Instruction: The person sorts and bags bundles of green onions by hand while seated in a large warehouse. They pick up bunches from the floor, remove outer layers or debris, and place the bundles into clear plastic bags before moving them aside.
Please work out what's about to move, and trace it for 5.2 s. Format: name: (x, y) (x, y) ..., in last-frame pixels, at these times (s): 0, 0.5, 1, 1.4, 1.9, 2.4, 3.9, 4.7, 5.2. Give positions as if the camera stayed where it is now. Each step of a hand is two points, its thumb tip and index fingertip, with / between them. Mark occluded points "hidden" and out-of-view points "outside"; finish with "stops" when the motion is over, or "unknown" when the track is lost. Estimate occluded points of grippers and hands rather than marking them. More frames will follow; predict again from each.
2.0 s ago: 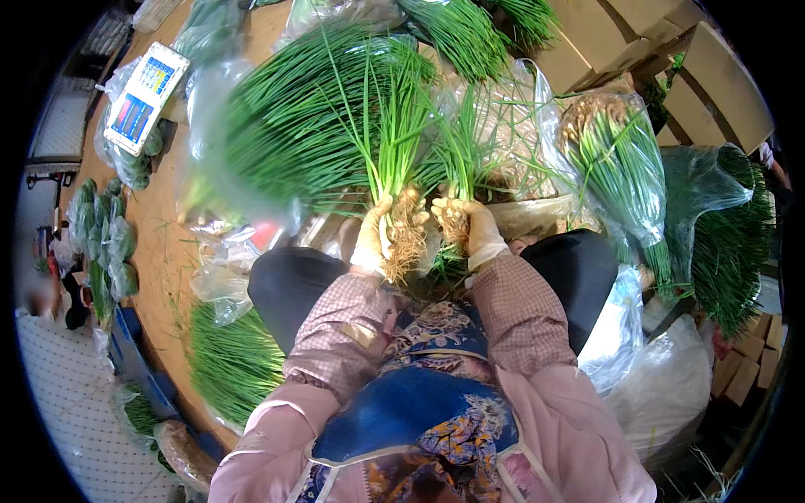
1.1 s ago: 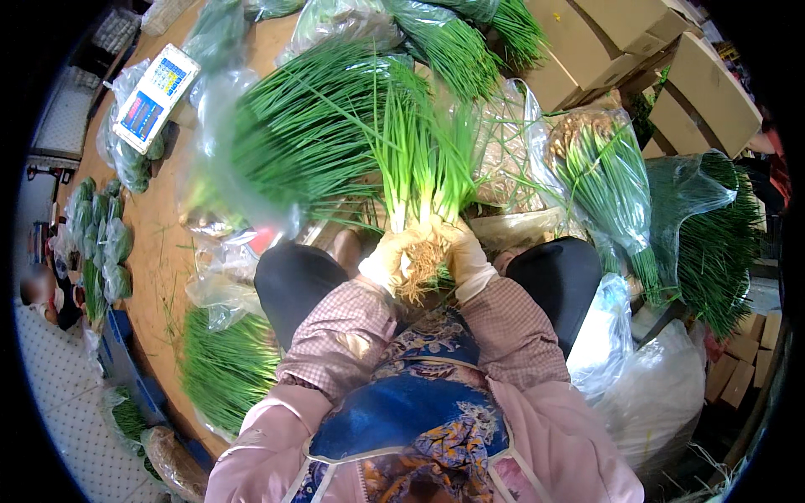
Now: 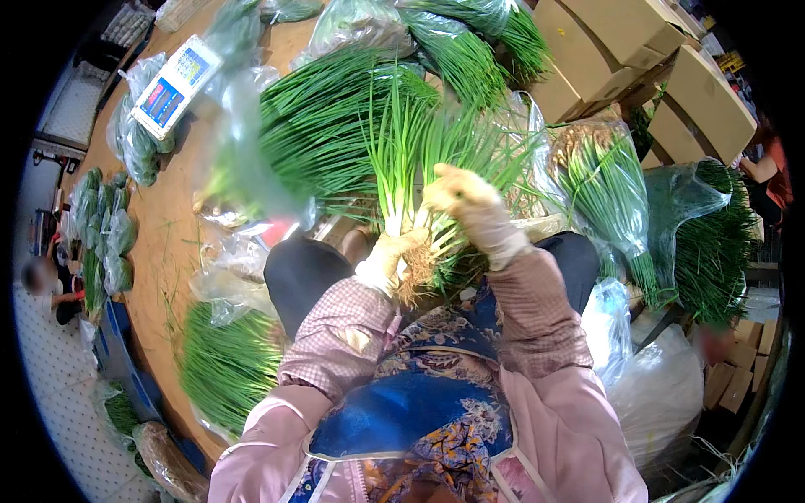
bunch of trimmed green onions: (409, 186) (413, 188) (405, 195) (410, 181) (406, 182) (458, 177) (442, 175) (433, 180) (428, 186)
left hand: (419, 238)/(421, 213) (415, 231)/(423, 217) (413, 226)/(422, 214) (395, 218)/(403, 201) (400, 223)/(409, 207) (449, 251)/(437, 224) (442, 231)/(449, 226) (446, 235)/(449, 220) (439, 234)/(446, 217)
right hand: (439, 195)/(438, 190) (427, 215)/(436, 195) (476, 172)/(480, 163) (585, 158)/(589, 158) (501, 198)/(503, 203) (441, 216)/(433, 208) (441, 206)/(434, 204) (454, 204)/(457, 218) (463, 201)/(465, 211)

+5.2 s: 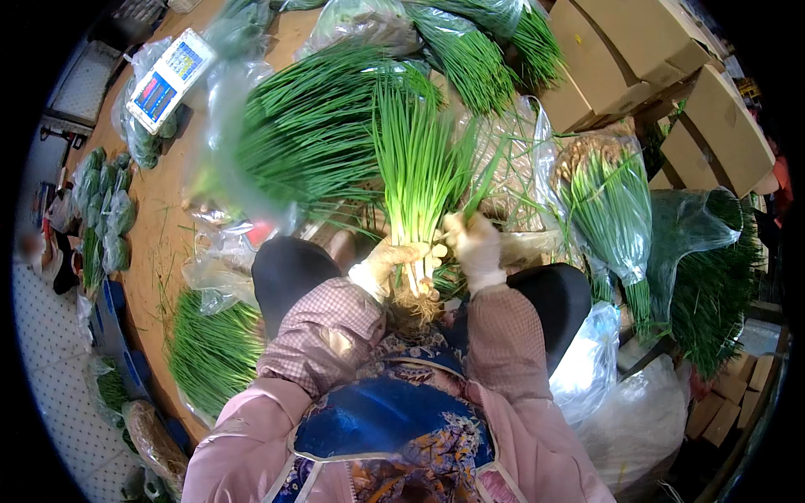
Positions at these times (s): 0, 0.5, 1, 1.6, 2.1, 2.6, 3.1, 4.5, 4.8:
bunch of trimmed green onions: (415, 199) (424, 192) (410, 179) (420, 186) (441, 193) (359, 76) (265, 119) hidden hidden
clear plastic bag of cleaned green onions: (237, 157) (237, 157) (237, 157) (237, 157) (237, 157) (210, 155) (199, 157) (250, 182) (250, 182)
left hand: (421, 251)/(433, 232) (416, 262)/(419, 238) (397, 226)/(411, 218) (430, 250)/(439, 243) (419, 168)/(410, 155) (219, 131)/(216, 126) (206, 135)/(189, 123) (385, 249)/(382, 251) (407, 241)/(408, 240)
right hand: (452, 216)/(454, 226) (394, 240)/(407, 231) (394, 259)/(402, 223) (463, 237)/(468, 185) (432, 174)/(420, 156) (363, 83)/(336, 78) (257, 127)/(252, 119) (565, 343)/(569, 337) (614, 315)/(621, 308)

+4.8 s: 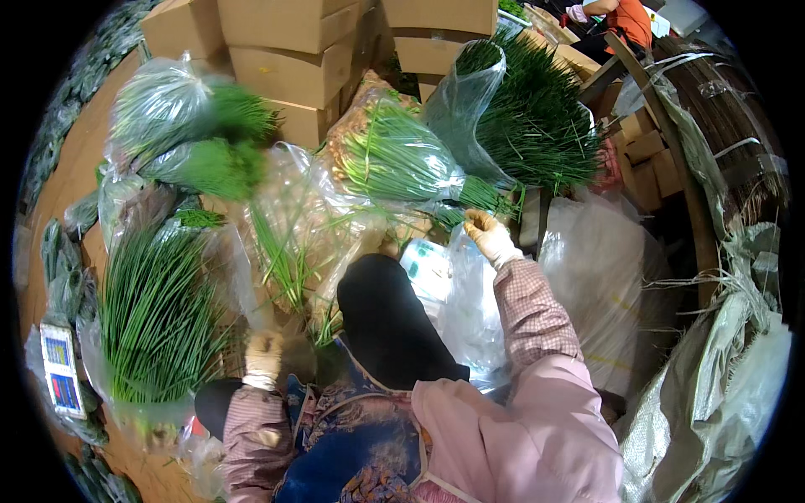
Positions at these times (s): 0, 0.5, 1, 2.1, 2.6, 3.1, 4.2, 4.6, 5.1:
large armful of green onions: hidden hidden hidden hidden hidden (515, 197) (503, 174) (524, 160) (564, 99)
large plastic bag of dark green onions: (478, 119) (478, 119) (478, 119) (432, 84) (435, 85) (445, 83) stops
left hand: (271, 340)/(270, 338) (256, 328)/(253, 328) (262, 328)/(259, 328) (299, 269)/(303, 272) (436, 96)/(428, 103) (507, 160)/(509, 182) (498, 137)/(503, 141) (537, 131)/(542, 131) (607, 59)/(608, 59)
right hand: (462, 225)/(465, 213) (492, 136)/(486, 110) (496, 170)/(501, 155) (420, 100)/(434, 97) (478, 118)/(476, 113) (563, 147)/(556, 170) (524, 156)/(517, 156) (547, 152)/(540, 152) (606, 79)/(599, 77)

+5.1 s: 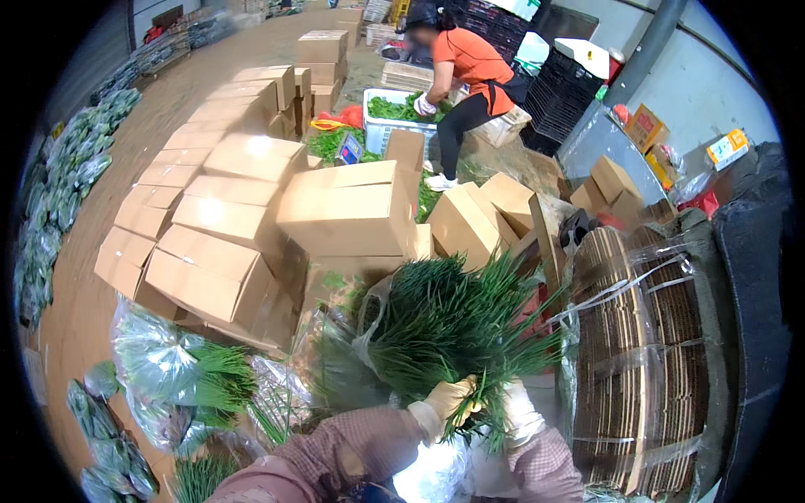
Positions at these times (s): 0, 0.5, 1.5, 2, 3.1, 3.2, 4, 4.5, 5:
large armful of green onions: (472, 346) (421, 382) (267, 422) stops
left hand: (480, 389)/(482, 385) (435, 483)/(447, 490) (273, 502)/(283, 500) (275, 494)/(283, 488) outside outside outside outside outside
right hand: (489, 379)/(483, 376) (482, 453)/(465, 453) (353, 457)/(360, 450) (334, 410)/(345, 393) outside outside outside outside/(264, 496) (315, 469)/(319, 463)

